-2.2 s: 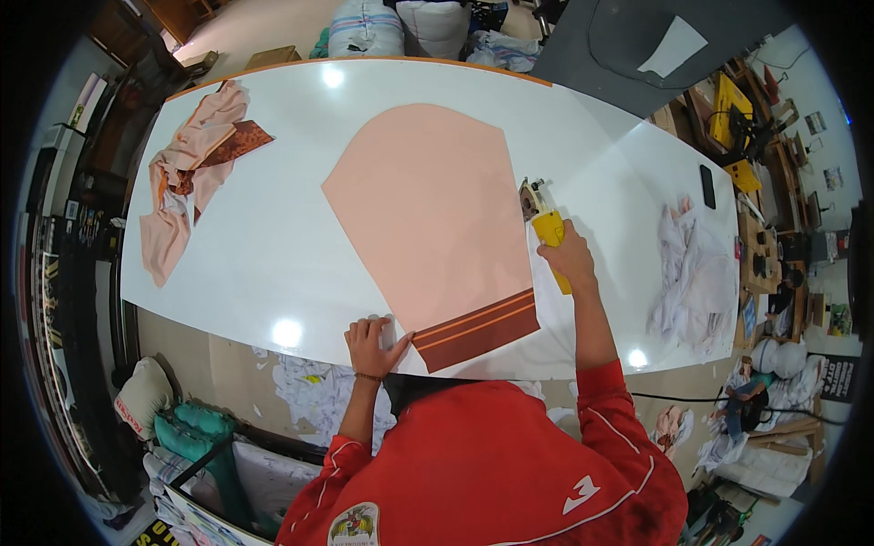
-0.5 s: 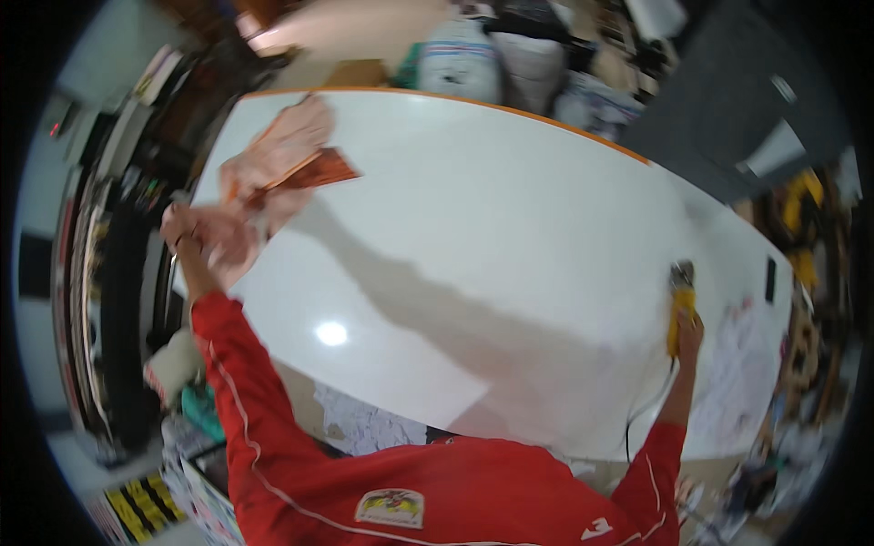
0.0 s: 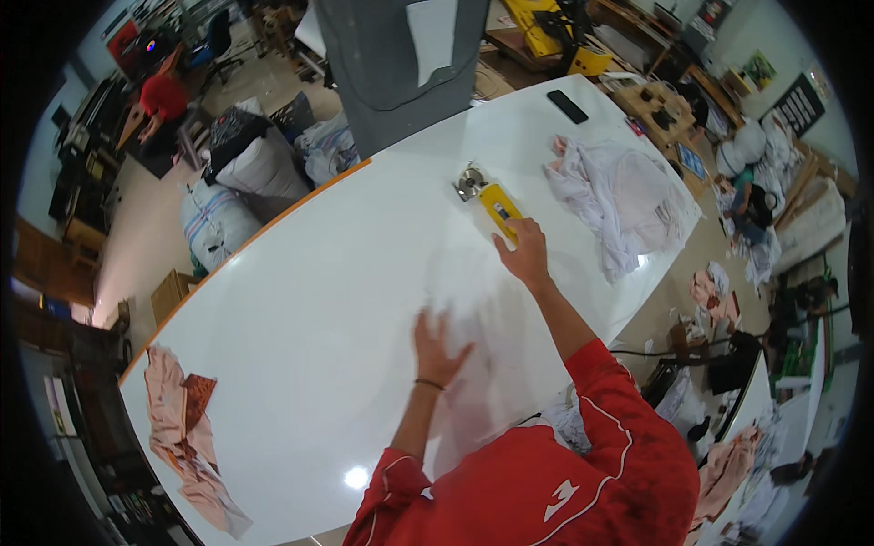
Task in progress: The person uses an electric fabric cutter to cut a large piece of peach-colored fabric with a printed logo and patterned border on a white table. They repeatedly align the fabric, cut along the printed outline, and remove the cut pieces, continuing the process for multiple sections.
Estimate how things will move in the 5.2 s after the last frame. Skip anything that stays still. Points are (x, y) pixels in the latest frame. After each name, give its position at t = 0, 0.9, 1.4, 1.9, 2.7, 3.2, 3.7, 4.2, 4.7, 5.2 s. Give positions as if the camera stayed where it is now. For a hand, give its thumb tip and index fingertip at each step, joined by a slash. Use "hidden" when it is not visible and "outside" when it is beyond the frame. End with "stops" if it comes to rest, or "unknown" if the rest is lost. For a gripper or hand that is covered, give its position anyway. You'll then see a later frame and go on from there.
white fabric offcut: (478, 379) (415, 500) hidden hidden hidden hidden hidden hidden hidden hidden
large peach printed fabric with patterned border: (621, 198) (652, 200) (675, 143) (271, 349) (298, 336) (248, 367) (343, 388) (348, 395) (390, 452) (336, 348)
left hand: (463, 347)/(438, 318) (416, 514)/(414, 510) (496, 317)/(482, 274) (342, 443)/(239, 409) (128, 456)/(138, 427) unknown
right hand: (498, 236)/(508, 222) (707, 151)/(709, 144) unknown

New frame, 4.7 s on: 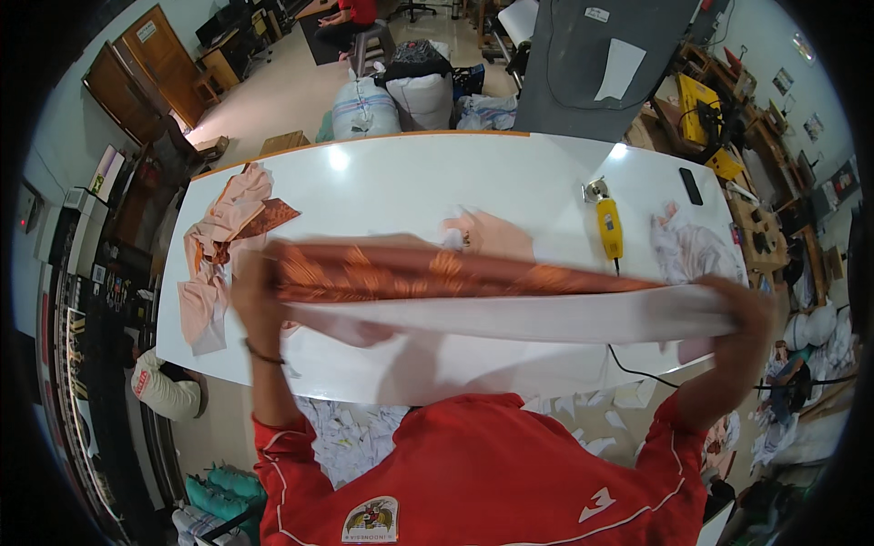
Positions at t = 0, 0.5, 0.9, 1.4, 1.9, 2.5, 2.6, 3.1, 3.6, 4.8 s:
yellow electric fabric cutter: (608, 224) (608, 224) (608, 224) (608, 224) (608, 224) (608, 224) (608, 224) (608, 224) (592, 216) (573, 399)
large peach printed fabric with patterned border: (457, 287) (423, 238) (388, 104) (416, 209) (383, 251) (386, 263) (387, 268) (389, 278) stops
left hand: (271, 267)/(272, 249) (201, 193)/(208, 199) (90, 170)/(98, 157) (176, 302)/(170, 290) (200, 363)/(194, 359) unknown
right hand: (718, 302)/(706, 293) (629, 118)/(611, 114) (715, 79)/(704, 58) (621, 272)/(619, 257) (554, 339)/(547, 329) (533, 351)/(548, 324) (533, 358)/(549, 331) (553, 345)/(571, 325) (584, 231)/(600, 233) (559, 420)/(574, 410)

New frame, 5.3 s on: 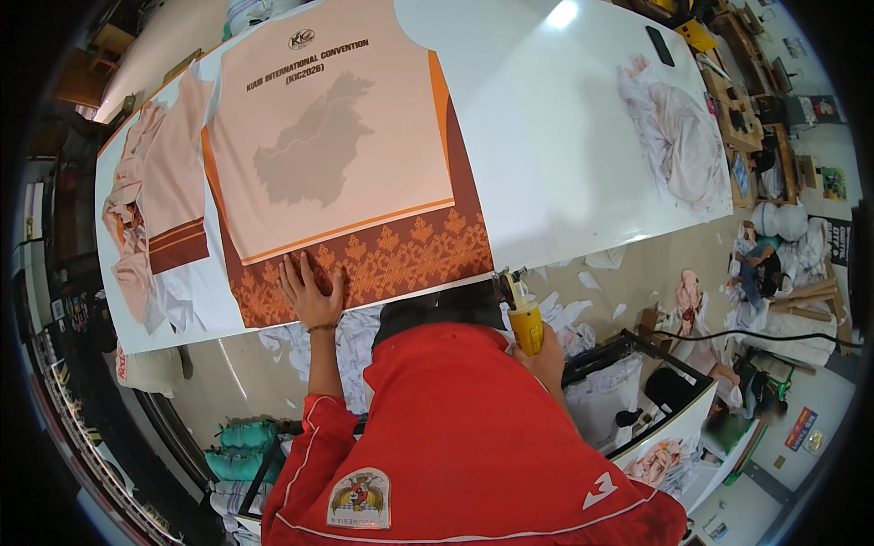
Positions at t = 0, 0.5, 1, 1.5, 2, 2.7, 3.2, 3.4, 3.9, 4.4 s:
yellow electric fabric cutter: (523, 318) (517, 312) (510, 305) (489, 257) (445, 152) (410, 36) (437, 25) (455, 60) (517, 154) (524, 157)
large peach printed fabric with patterned border: (321, 161) (321, 161) (321, 161) (321, 161) (321, 161) (321, 161) (318, 159) (319, 168) (337, 190) (336, 195)
left hand: (337, 272)/(302, 253) (336, 273)/(302, 254) (336, 273)/(301, 255) (337, 274)/(303, 255) (339, 274)/(305, 257) (342, 279)/(308, 262) (417, 259)/(404, 216) (415, 296)/(402, 263) (340, 223)/(313, 191) (374, 276)/(356, 238)
right hand: (513, 346)/(537, 324) (509, 339)/(536, 322) (509, 331)/(533, 314) (505, 287)/(530, 271) (493, 213)/(517, 199) (465, 101)/(488, 88) (463, 76)/(483, 65) (479, 118)/(501, 108) (525, 208)/(544, 188) (537, 204)/(544, 174)

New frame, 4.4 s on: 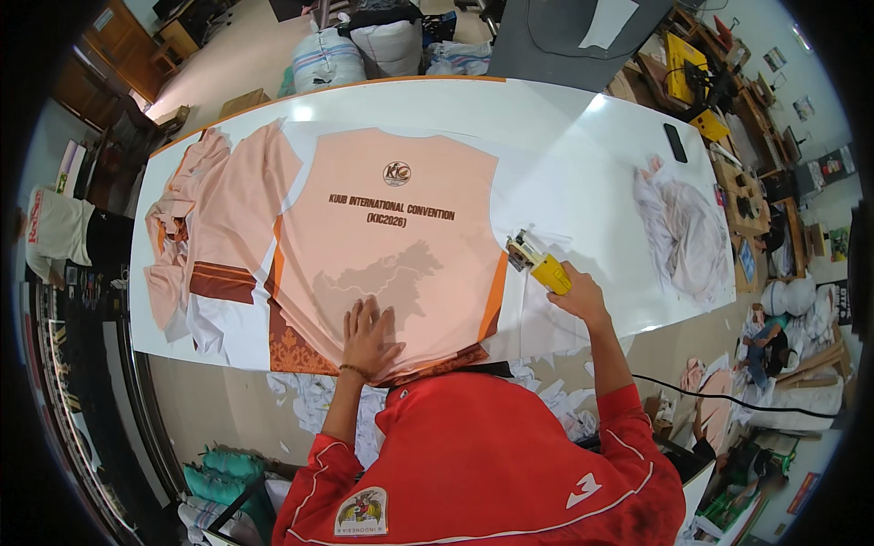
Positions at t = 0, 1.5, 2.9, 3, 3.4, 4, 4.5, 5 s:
yellow electric fabric cutter: (544, 268) (516, 218) (575, 319) (575, 329) (574, 287) (554, 244) (537, 225) (502, 193)
large peach printed fabric with patterned border: (376, 266) (373, 264) (374, 276) (372, 286) (373, 283) (367, 288) stops
left hand: (400, 344)/(388, 309) (319, 332)/(287, 313) (467, 359)/(473, 327) (458, 374)/(464, 345) (453, 344)/(450, 329) (455, 341)/(446, 331) (458, 342)/(447, 332) (460, 341)/(451, 336)
right hand: (551, 297)/(561, 271) (505, 242)/(530, 234) (562, 337)/(576, 326) (565, 352)/(582, 338) (574, 312)/(590, 294) (563, 266)/(572, 243) (547, 247)/(555, 223) (515, 213)/(520, 188)

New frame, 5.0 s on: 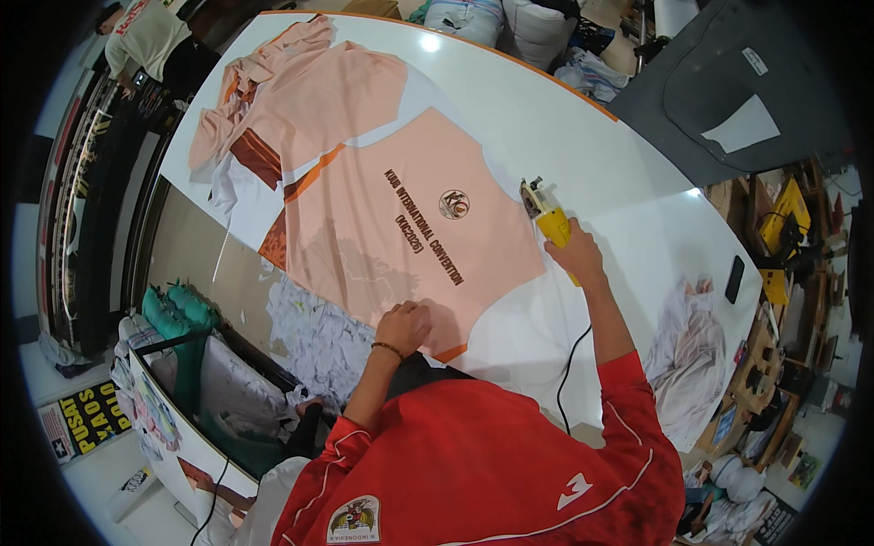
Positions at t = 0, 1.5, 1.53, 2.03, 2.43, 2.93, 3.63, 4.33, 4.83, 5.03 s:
yellow electric fabric cutter: (549, 221) (539, 210) (538, 209) (526, 192) (516, 181) (507, 156) (508, 148) (473, 114) (488, 123) (563, 179)
left hand: (429, 325)/(425, 316) (432, 327)/(429, 319) (432, 327)/(429, 319) (432, 317)/(432, 309) (435, 316)/(434, 311) (435, 313)/(435, 311) (436, 313)/(436, 312) (437, 318)/(436, 317) (434, 314)/(431, 299) (429, 299)/(429, 287)
right hand: (548, 246)/(568, 227) (546, 235)/(556, 206) (545, 234)/(556, 206) (529, 219)/(547, 193) (517, 206)/(538, 188) (507, 182)/(532, 170) (514, 173)/(531, 154) (484, 138)/(500, 119) (496, 147)/(510, 133) (559, 197)/(568, 198)

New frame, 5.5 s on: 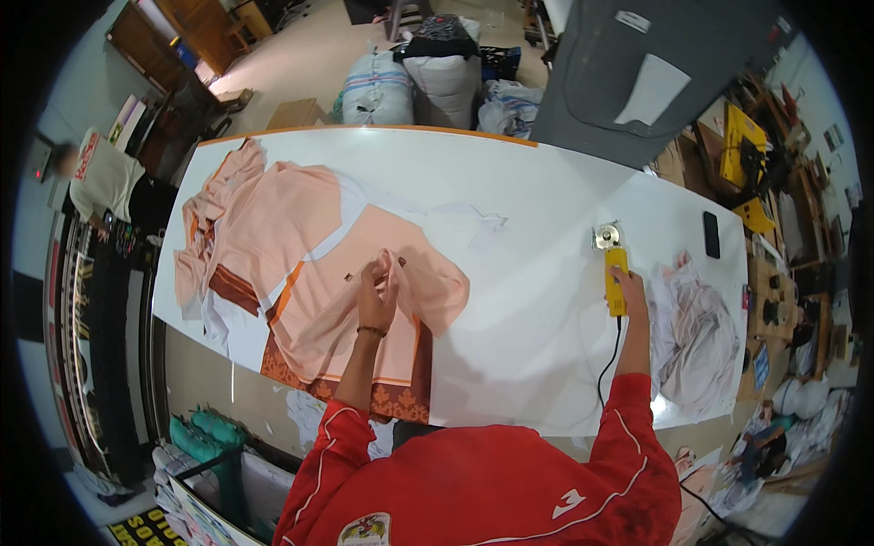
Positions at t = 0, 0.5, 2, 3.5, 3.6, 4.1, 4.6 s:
yellow electric fabric cutter: (615, 270) (635, 271) (635, 271) (635, 271) (635, 271) (635, 271) (635, 258)
large peach printed fabric with patterned border: (348, 289) (335, 296) (379, 282) (457, 266) (457, 265) (460, 274) (456, 268)
left hand: (393, 283)/(381, 269) (392, 389)/(381, 379) (211, 172)/(228, 168) (272, 328)/(256, 321) (308, 330)/(288, 311) (326, 372)/(287, 338) (339, 370)/(305, 339)
right hand: (610, 267)/(612, 276) (574, 288)/(582, 283) (620, 209)/(609, 200) (551, 359)/(574, 354) (525, 352)/(555, 336) (500, 379)/(530, 357) (623, 266)/(640, 270)

